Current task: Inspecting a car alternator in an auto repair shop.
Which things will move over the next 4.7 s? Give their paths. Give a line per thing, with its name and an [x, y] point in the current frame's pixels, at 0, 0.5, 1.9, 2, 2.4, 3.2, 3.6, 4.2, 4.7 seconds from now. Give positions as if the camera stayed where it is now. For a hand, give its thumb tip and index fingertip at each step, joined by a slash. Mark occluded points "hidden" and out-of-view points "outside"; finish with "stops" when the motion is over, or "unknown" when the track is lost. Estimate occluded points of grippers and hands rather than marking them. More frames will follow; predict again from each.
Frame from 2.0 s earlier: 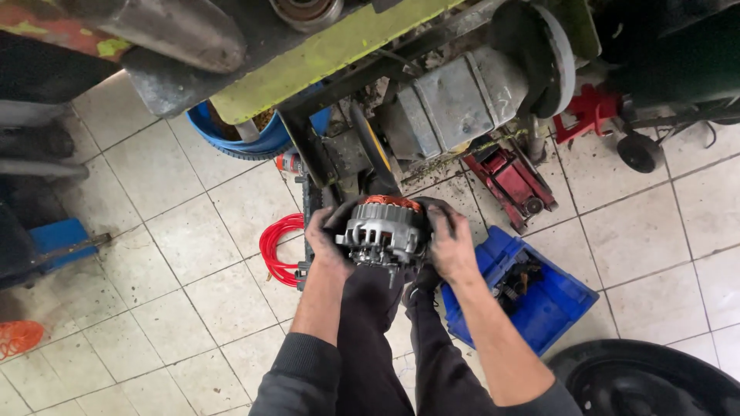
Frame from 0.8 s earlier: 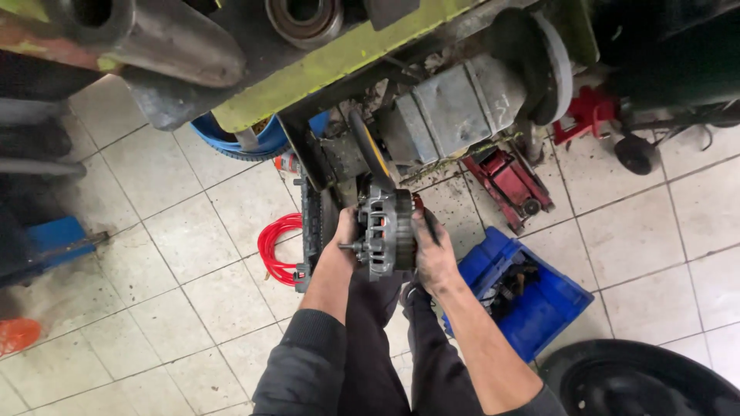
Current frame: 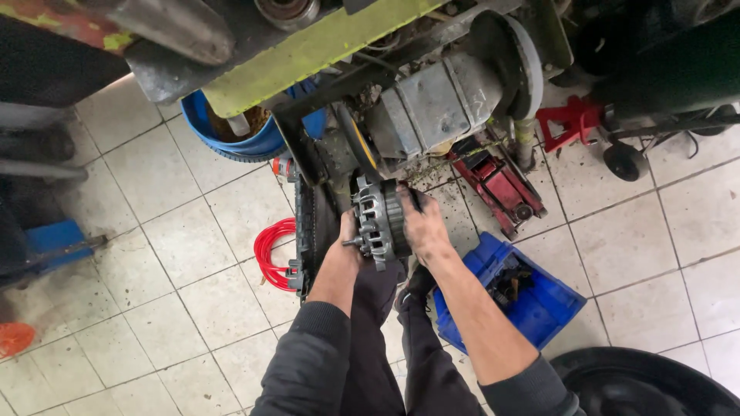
silver alternator housing with copper windings: [382, 222] [399, 232] [392, 226] [391, 227] [390, 229] [391, 230] [387, 228] [388, 231] [403, 217]
left hand: [362, 204]/[373, 211] [352, 200]/[372, 201] [359, 197]/[387, 202] [359, 197]/[387, 202] [358, 200]/[384, 204] [351, 201]/[379, 204] [350, 187]/[379, 199] [351, 193]/[379, 202] [361, 184]/[397, 189]
right hand: [401, 194]/[407, 192] [418, 181]/[414, 183] [421, 192]/[412, 189] [418, 189]/[410, 188] [413, 191]/[405, 192] [427, 183]/[421, 195] [415, 183]/[422, 188] [418, 188]/[412, 183] [436, 197]/[428, 184]

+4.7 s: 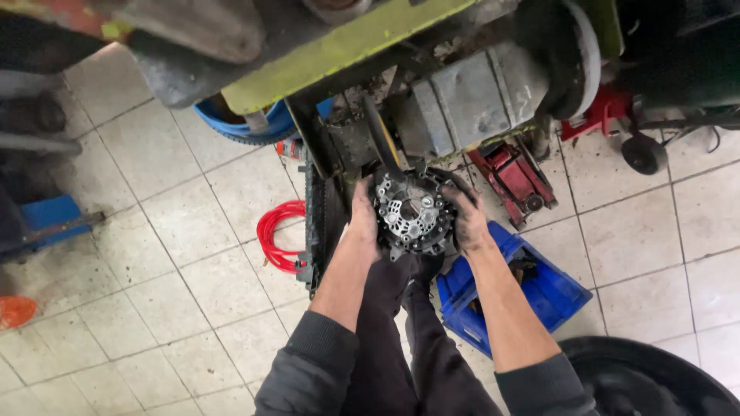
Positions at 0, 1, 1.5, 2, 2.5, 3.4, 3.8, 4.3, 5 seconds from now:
silver alternator housing with copper windings: [413, 213] [408, 219] [401, 226] [398, 221] [393, 220] [395, 216] [394, 220] [381, 221] [402, 224]
left hand: [371, 176]/[408, 182] [357, 177]/[393, 185] [358, 186]/[389, 194] [354, 180]/[394, 187] [355, 193]/[398, 193] [350, 202]/[390, 193] [347, 203]/[388, 196] [341, 214]/[381, 199] [352, 222]/[384, 210]
right hand: [449, 193]/[440, 176] [445, 200]/[434, 182] [436, 216]/[431, 187] [439, 201]/[436, 183] [432, 193]/[433, 174] [447, 192]/[444, 161] [440, 187]/[438, 173] [427, 183]/[426, 170] [428, 172]/[419, 171]

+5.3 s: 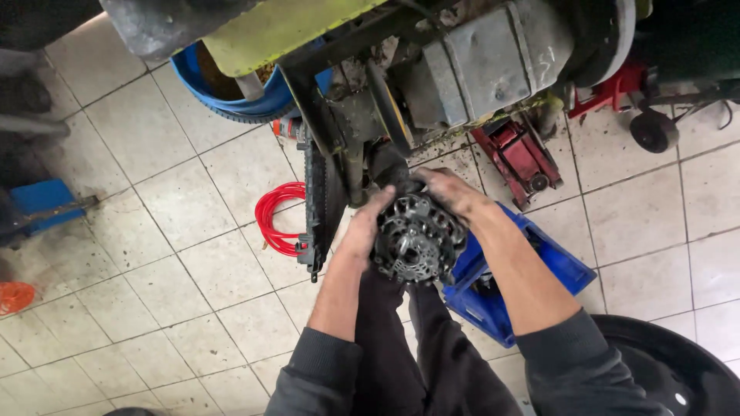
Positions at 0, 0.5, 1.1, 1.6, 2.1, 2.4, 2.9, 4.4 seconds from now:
silver alternator housing with copper windings: [417, 239] [415, 206] [409, 209] [411, 212] [402, 211] [406, 211] [409, 199] [395, 212]
left hand: [375, 188]/[393, 193] [369, 185]/[378, 193] [358, 176]/[378, 181] [363, 180]/[388, 182] [353, 189]/[379, 181] [359, 184]/[388, 174] [363, 187]/[392, 172] [345, 196]/[374, 182]
right hand: [423, 187]/[407, 179] [449, 193]/[439, 169] [446, 185]/[434, 176] [444, 200]/[444, 184] [416, 196]/[430, 170] [427, 180]/[436, 163] [429, 161]/[423, 151] [452, 184]/[439, 174]

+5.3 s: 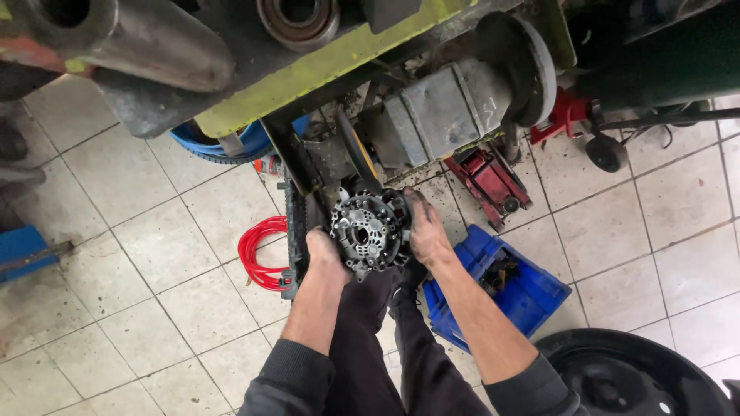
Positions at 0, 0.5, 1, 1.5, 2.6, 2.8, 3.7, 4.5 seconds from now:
silver alternator housing with copper windings: [370, 231] [369, 232] [390, 234] [389, 242] [386, 238] [382, 239] [397, 235] [387, 232]
left hand: [323, 216]/[354, 205] [321, 212]/[356, 201] [335, 230]/[360, 217] [347, 215]/[374, 215] [342, 212]/[373, 211] [341, 215]/[370, 212] [350, 210]/[385, 207] [340, 208]/[373, 208]
right hand: [415, 195]/[406, 189] [416, 184]/[390, 195] [428, 181]/[414, 185] [423, 190]/[398, 192] [422, 206]/[413, 203] [419, 210]/[412, 195] [443, 187]/[421, 189] [426, 182]/[407, 196]

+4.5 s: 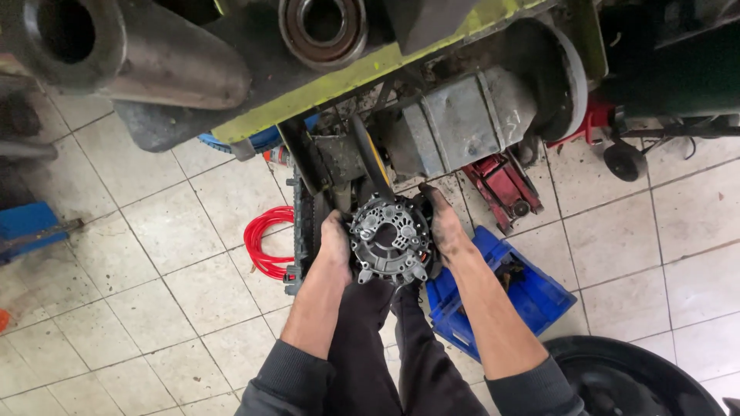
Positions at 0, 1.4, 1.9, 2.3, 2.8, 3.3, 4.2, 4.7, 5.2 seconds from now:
silver alternator housing with copper windings: [391, 237] [377, 237] [376, 236] [383, 233] [382, 234] [355, 238] [402, 242] [403, 238] [398, 233]
left hand: [345, 212]/[378, 213] [331, 213]/[362, 206] [331, 209]/[357, 207] [339, 203]/[362, 207] [341, 204]/[366, 208] [315, 212]/[343, 213] [360, 209]/[385, 216] [362, 205]/[388, 207] [361, 207]/[387, 208]
right hand: [432, 189]/[412, 201] [418, 188]/[408, 181] [419, 204]/[410, 206] [417, 194]/[403, 196] [416, 195]/[406, 213] [385, 200]/[397, 215] [437, 205]/[423, 195] [441, 199]/[428, 194] [436, 203]/[426, 200]

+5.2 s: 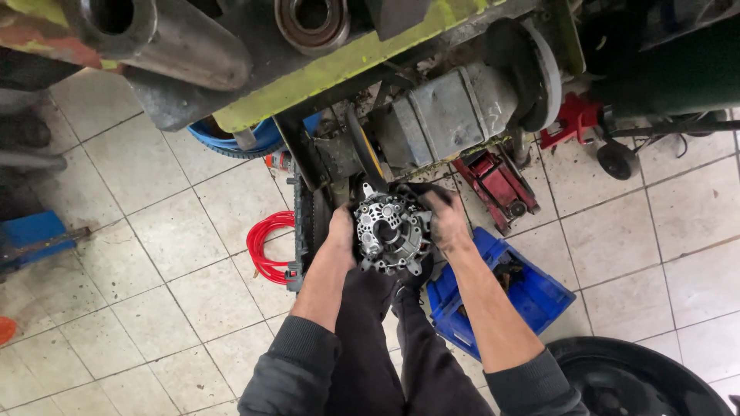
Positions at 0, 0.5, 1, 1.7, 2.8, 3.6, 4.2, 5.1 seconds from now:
silver alternator housing with copper windings: [393, 229] [380, 232] [381, 231] [387, 236] [385, 225] [386, 222] [384, 222] [379, 224]
left hand: [357, 203]/[382, 204] [346, 204]/[371, 207] [346, 204]/[370, 208] [335, 193]/[374, 198] [335, 198]/[373, 195] [333, 194]/[377, 192] [334, 192]/[374, 193] [326, 198]/[369, 195]
right hand: [429, 199]/[420, 196] [412, 205]/[416, 195] [418, 195]/[410, 199] [420, 194]/[417, 181] [427, 200]/[414, 198] [426, 193]/[415, 191] [425, 194]/[416, 189] [416, 197]/[404, 192]

